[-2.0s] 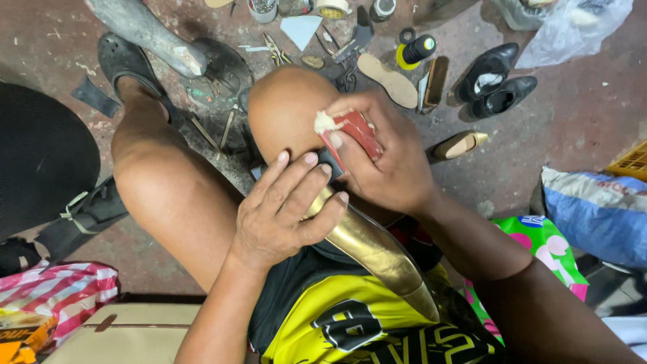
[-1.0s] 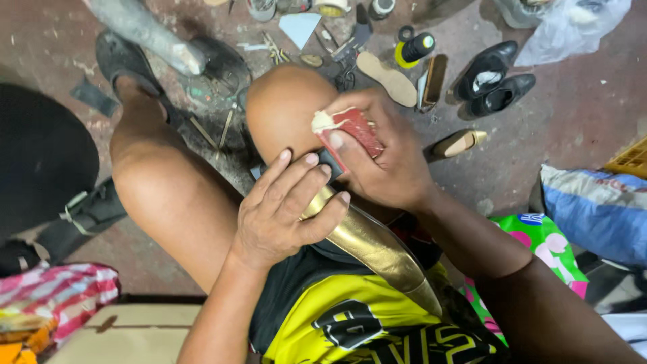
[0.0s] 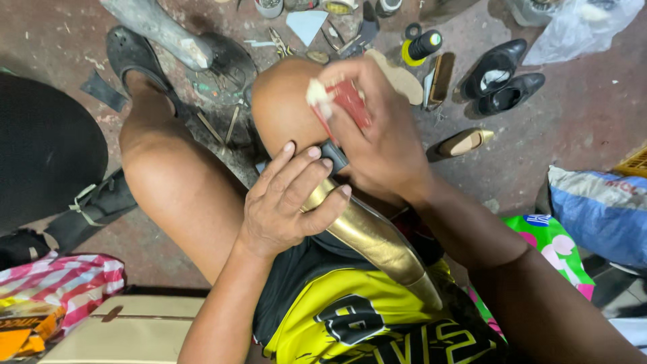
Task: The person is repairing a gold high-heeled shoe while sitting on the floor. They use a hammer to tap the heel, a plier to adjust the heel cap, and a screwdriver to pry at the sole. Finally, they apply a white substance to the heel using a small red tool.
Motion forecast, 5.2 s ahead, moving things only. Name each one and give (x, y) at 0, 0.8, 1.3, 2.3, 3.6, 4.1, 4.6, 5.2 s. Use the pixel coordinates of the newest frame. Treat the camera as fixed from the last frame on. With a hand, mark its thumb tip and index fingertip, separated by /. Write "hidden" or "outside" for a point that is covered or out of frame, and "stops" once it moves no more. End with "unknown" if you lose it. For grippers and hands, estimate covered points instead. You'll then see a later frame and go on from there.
gold high-heeled shoe: (364, 231) (362, 243) (306, 237) (191, 64) (195, 120) (176, 129) (147, 191) (353, 229)
small red sanding block with white core: (340, 107) (361, 145) (337, 120) (342, 131) (309, 210) (318, 218) (366, 171) (377, 166)
left hand: (334, 188)/(344, 193) (331, 196)/(327, 173) (332, 187)/(293, 142) (288, 168)/(264, 120) (218, 202)/(271, 141) (195, 205)/(268, 156) (261, 234)/(256, 152) (326, 239)/(301, 170)
right hand: (337, 112)/(338, 88) (352, 150)/(361, 123) (326, 129)/(332, 96) (329, 145)/(337, 109) (302, 209)/(292, 176) (314, 217)/(306, 184) (363, 182)/(355, 132) (373, 174)/(370, 132)

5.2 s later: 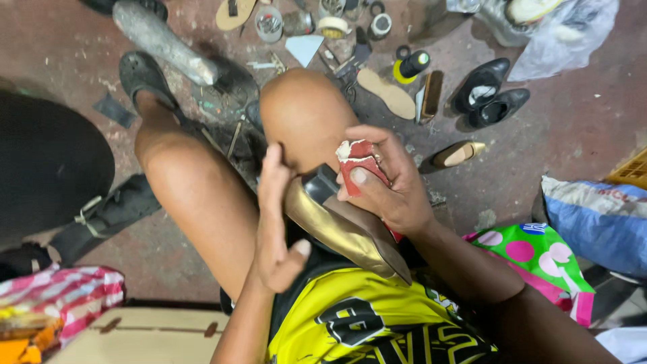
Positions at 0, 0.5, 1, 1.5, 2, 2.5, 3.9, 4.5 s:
gold high-heeled shoe: (339, 224) (293, 224) (300, 186) (302, 185) (301, 177) (302, 179) (306, 185) (306, 183)
small red sanding block with white core: (361, 167) (370, 166) (353, 163) (350, 162) (348, 126) (348, 154) (346, 147) (354, 167)
left hand: (314, 235)/(289, 169) (315, 222)/(257, 168) (325, 183)/(277, 141) (326, 177)/(285, 137) (326, 176)/(287, 137) (325, 171)/(287, 134) (327, 177)/(298, 154) (329, 179)/(300, 154)
right hand: (357, 174)/(354, 136) (370, 157)/(363, 139) (342, 155)/(339, 136) (337, 151)/(336, 134) (339, 127)/(338, 108) (336, 144)/(335, 128) (333, 140)/(332, 124) (337, 153)/(334, 141)

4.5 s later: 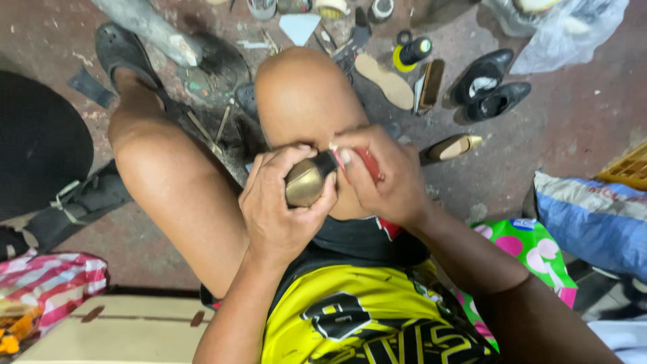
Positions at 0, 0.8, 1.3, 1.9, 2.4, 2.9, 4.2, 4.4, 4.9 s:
gold high-heeled shoe: (307, 180) (307, 176) (304, 178) (268, 196) (289, 260) (292, 259) (310, 205) (329, 183) (419, 179)
small red sanding block with white core: (358, 162) (347, 132) (362, 164) hidden hidden hidden hidden hidden hidden
left hand: (332, 175)/(302, 149) (331, 168)/(301, 145) (329, 171)/(293, 142) (305, 195)/(253, 157) (244, 218)/(264, 144) (254, 211)/(285, 142) (299, 189)/(287, 142) (346, 215)/(335, 156) (384, 221)/(405, 145)
right hand: (340, 147)/(337, 133) (334, 134)/(336, 120) (352, 150)/(350, 137) (395, 139)/(394, 127) (364, 149)/(364, 130) (318, 151)/(319, 168) (345, 177)/(349, 140) (371, 165)/(392, 131) (456, 209)/(449, 142)

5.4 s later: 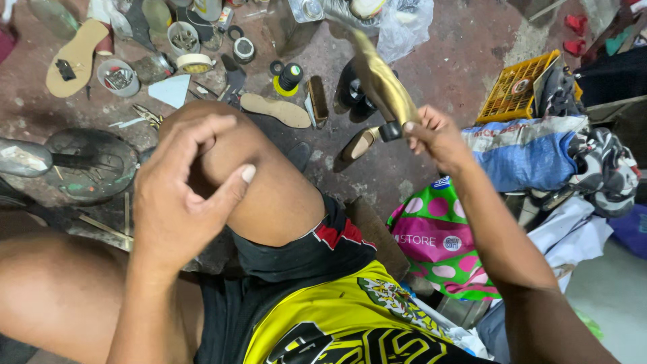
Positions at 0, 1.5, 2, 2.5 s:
gold high-heeled shoe: (384, 89) (366, 117) outside outside
gold high-heeled shoe: (360, 144) (361, 143) (232, 81) (36, 94)
left hand: (253, 169)/(231, 119) (271, 153)/(265, 146) (281, 166)/(279, 156) (153, 169)/(150, 142)
right hand: (408, 132)/(410, 128) (404, 125)/(392, 139) (381, 64)/(346, 61) (249, 71)/(202, 77)

